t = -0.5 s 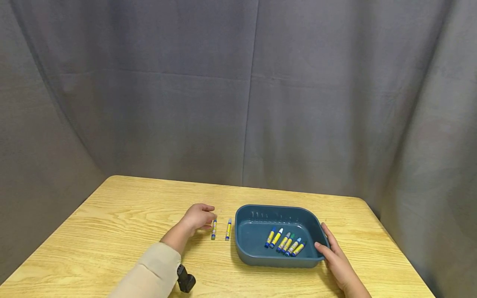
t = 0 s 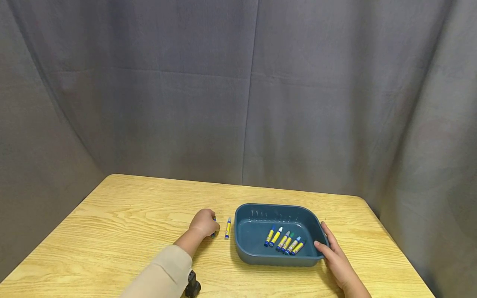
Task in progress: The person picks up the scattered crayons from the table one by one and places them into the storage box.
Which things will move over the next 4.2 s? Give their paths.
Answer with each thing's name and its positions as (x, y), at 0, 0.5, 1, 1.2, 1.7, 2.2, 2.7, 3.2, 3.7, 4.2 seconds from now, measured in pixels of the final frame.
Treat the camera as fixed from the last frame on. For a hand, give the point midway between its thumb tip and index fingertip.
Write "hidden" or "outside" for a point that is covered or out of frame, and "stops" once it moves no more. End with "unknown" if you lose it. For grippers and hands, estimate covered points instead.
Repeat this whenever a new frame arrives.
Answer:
gray-green crayon with yellow wrapper: (214, 228) (213, 225) (221, 211) (229, 207) (257, 211) (265, 226) (266, 234) stops
left hand: (218, 217) (217, 216) (224, 203) (232, 200) (259, 204) (267, 218) (267, 226) (265, 227) (268, 215) unknown

